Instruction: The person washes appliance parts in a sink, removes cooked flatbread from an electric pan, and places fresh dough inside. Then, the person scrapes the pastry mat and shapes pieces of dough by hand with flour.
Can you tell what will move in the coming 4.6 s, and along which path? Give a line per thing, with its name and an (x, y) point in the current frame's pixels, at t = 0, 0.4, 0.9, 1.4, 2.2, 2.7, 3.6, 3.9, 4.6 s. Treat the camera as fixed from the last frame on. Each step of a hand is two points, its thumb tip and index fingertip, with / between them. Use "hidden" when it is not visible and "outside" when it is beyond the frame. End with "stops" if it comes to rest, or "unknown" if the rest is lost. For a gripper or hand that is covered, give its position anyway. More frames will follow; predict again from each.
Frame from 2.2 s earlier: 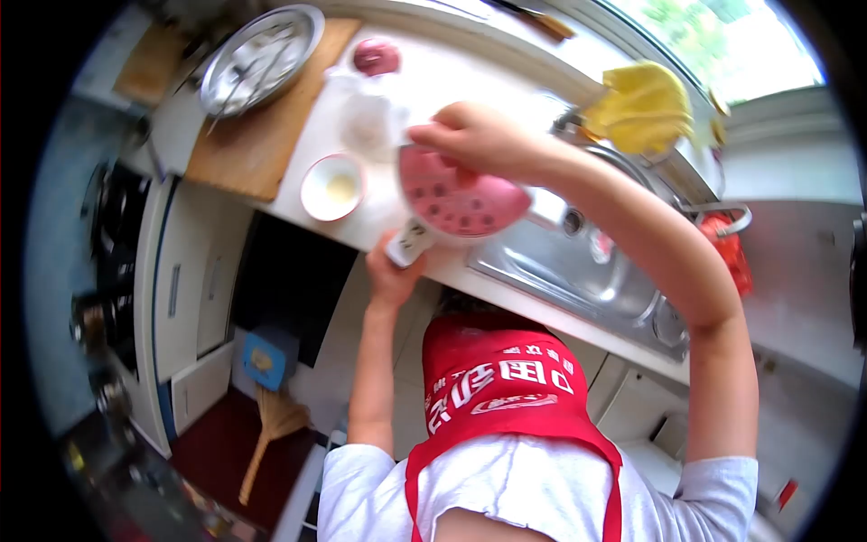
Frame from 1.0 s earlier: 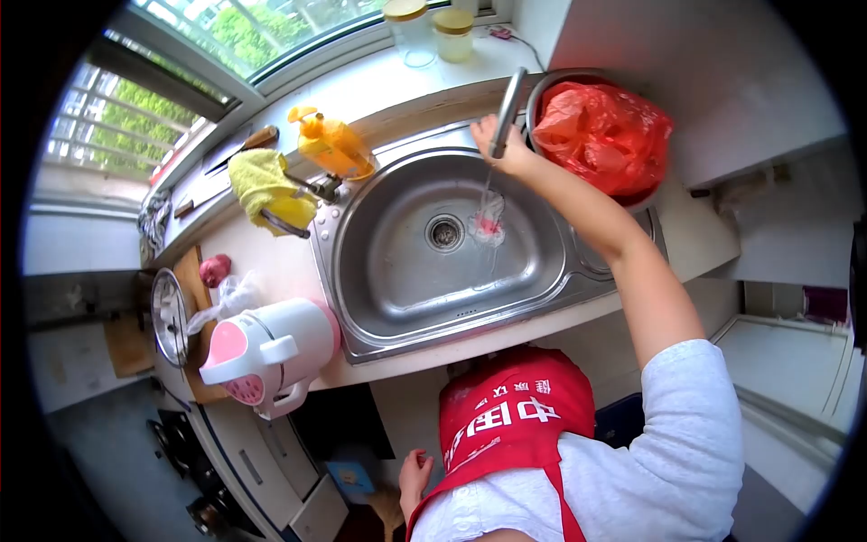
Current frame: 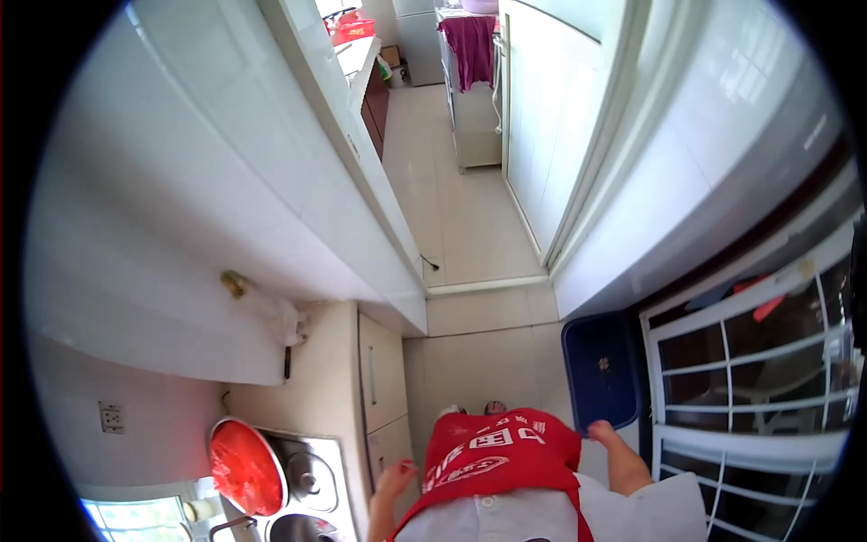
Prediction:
pair of dark chopsticks: hidden hidden (338, 76) (338, 76) (334, 66) (318, 63) (332, 65) (333, 75) (321, 87)
pink electric pan lid with black inside: hidden hidden (318, 107) (318, 107) (318, 107) (315, 100) (267, 112) stops
cooked flatbread: hidden hidden hidden hidden hidden hidden (314, 77) (314, 88) (314, 94)
left hand: (415, 470)/(408, 462) (414, 325)/(405, 320) (433, 129)/(428, 129) (376, 90)/(371, 93) (348, 72)/(336, 72) (342, 74)/(337, 74) (250, 82)/(238, 92) (248, 85)/(235, 97) (291, 55)/(283, 59)
right hand: (587, 430)/(586, 429) (570, 282)/(572, 281) (521, 163)/(525, 164) (375, 70)/(376, 68) (345, 62)/(340, 62) (313, 61)/(316, 63) (330, 61)/(334, 66) (337, 68)/(337, 72) (319, 80)/(322, 83)

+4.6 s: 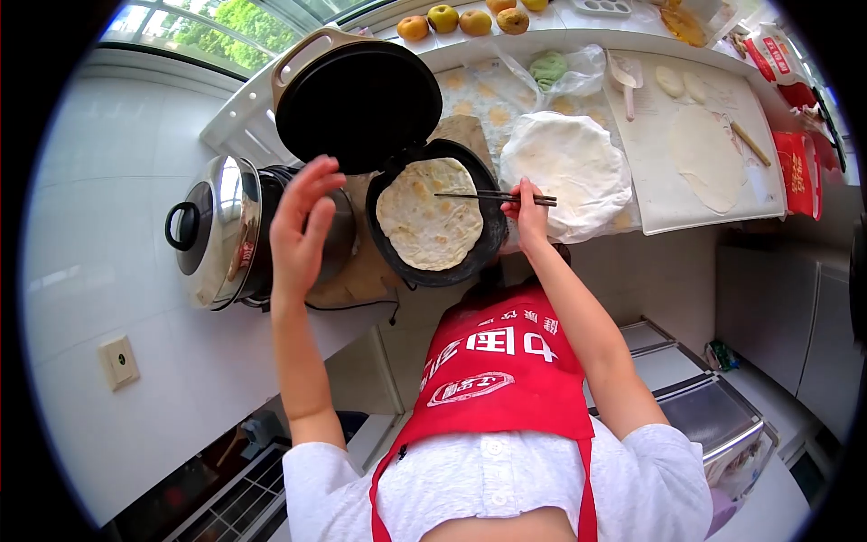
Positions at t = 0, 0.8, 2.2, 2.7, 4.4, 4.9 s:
pair of dark chopsticks: (496, 196) (577, 204) (622, 244) (714, 270) hidden hidden
cooked flatbread: (429, 213) (514, 201) (627, 160) (627, 160) hidden hidden
white cover cloth: (568, 175) (568, 175) (550, 142) (562, 164) (542, 194) hidden
left hand: (329, 200)/(323, 162) (480, 270)/(479, 254) (598, 195)/(606, 187) (592, 213)/(599, 205) (410, 383)/(405, 380) (302, 454)/(303, 447)
right hand: (527, 180)/(515, 193) (624, 186)/(609, 202) (616, 261)/(625, 257) (695, 264)/(700, 269) (586, 245)/(558, 206) (314, 331)/(306, 311)

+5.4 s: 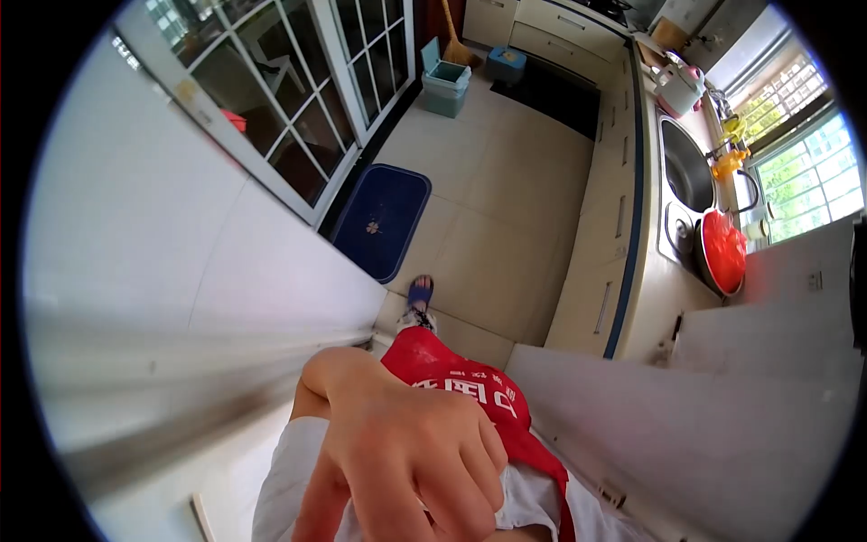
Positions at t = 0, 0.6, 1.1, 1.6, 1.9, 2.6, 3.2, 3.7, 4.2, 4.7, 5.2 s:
steel cup of oil: hidden hidden (676, 56) (676, 56) (676, 56) (677, 58) (675, 34) outside outside (564, 78) (543, 372)
left hand: outside outside/(537, 7) (446, 104)/(442, 106) (580, 14)/(580, 16) (634, 24)/(632, 27) (674, 56)/(672, 57) (671, 29)/(676, 35) outside outside (587, 90)/(583, 110) (565, 359)/(559, 391)
right hand: (550, 344)/(556, 340) (559, 290)/(558, 296) (605, 80)/(606, 83) (596, 127)/(596, 131) (609, 79)/(608, 82) (589, 42)/(587, 44) (577, 44)/(576, 46) (524, 44)/(523, 47) (493, 54)/(491, 58) (445, 104)/(441, 112) (508, 368)/(502, 395)

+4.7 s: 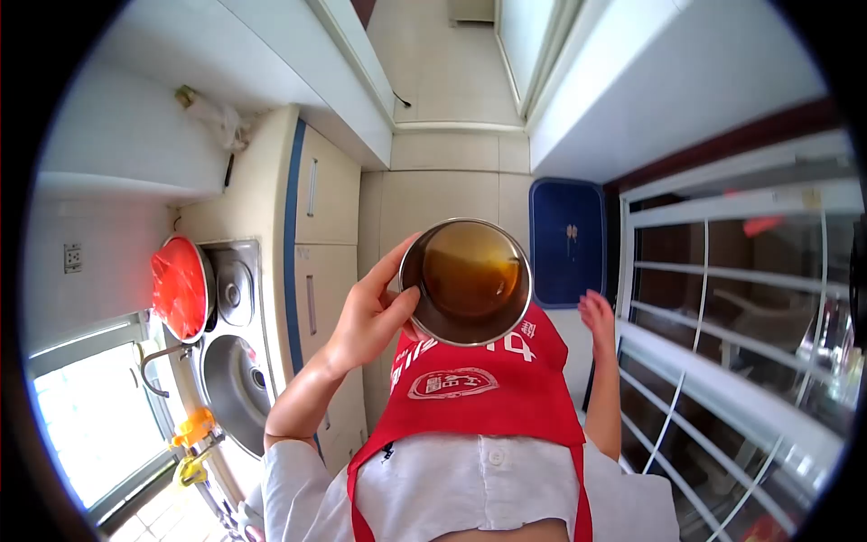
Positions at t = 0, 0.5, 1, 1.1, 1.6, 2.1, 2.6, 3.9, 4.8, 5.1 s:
steel cup of oil: (466, 282) outside outside outside outside outside outside outside stops
left hand: (411, 289)/(412, 236) (381, 4)/outside outside outside outside outside outside outside outside outside
right hand: (586, 302)/(584, 296) outside outside outside outside outside outside outside unknown

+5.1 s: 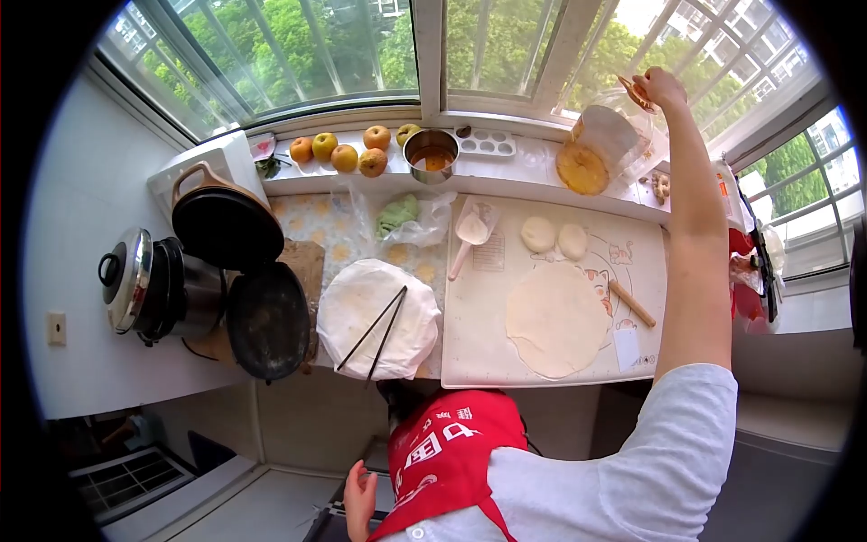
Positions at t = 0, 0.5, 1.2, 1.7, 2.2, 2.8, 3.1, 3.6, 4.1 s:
green rag: (398, 213) (398, 213) (398, 213) (389, 220) (352, 214) (258, 304) (269, 333) (259, 350) (287, 299)
left hand: (374, 476)/(360, 462) (373, 472)/(359, 459) (373, 472)/(359, 458) (364, 478)/(349, 464) (317, 455)/(310, 440) (242, 446)/(238, 433) (231, 431)/(228, 418) (229, 430)/(227, 416) (236, 436)/(233, 422)
right hand: (632, 78)/(645, 83) (633, 77)/(649, 81) (633, 77)/(651, 72) (395, 219)/(400, 209) (352, 229)/(361, 219) (249, 319)/(248, 314) (266, 346)/(265, 344) (258, 362)/(257, 362) (287, 322)/(285, 318)

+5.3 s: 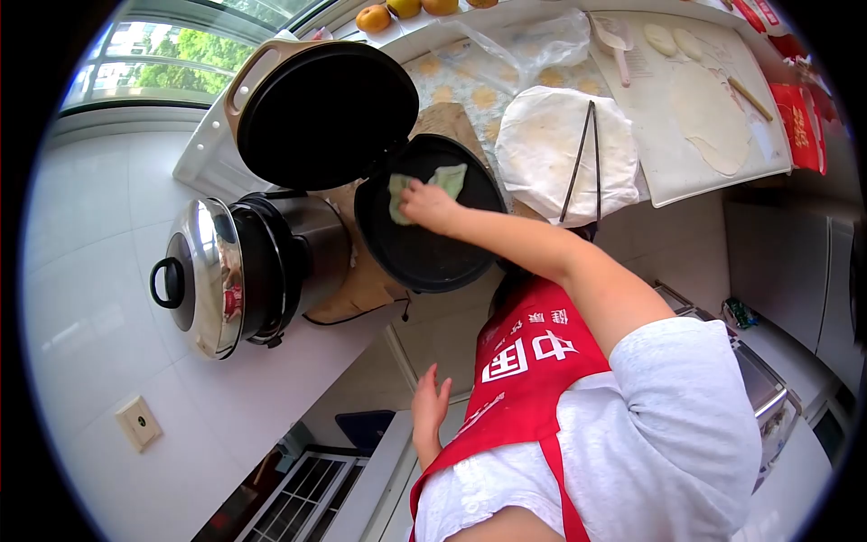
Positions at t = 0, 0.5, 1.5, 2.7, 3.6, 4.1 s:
green rag: (420, 192) (462, 218) (626, 106) (528, 49) stops
left hand: (448, 380)/(434, 366) (493, 330)/(486, 308) (671, 197)/(648, 175) (693, 119)/(673, 110) (684, 108)/(675, 108) (681, 110)/(669, 112)
right hand: (419, 214)/(417, 212) (480, 209)/(471, 200) (652, 102)/(642, 93) (732, 90)/(728, 84) (706, 75)/(704, 71) (700, 83)/(698, 77)

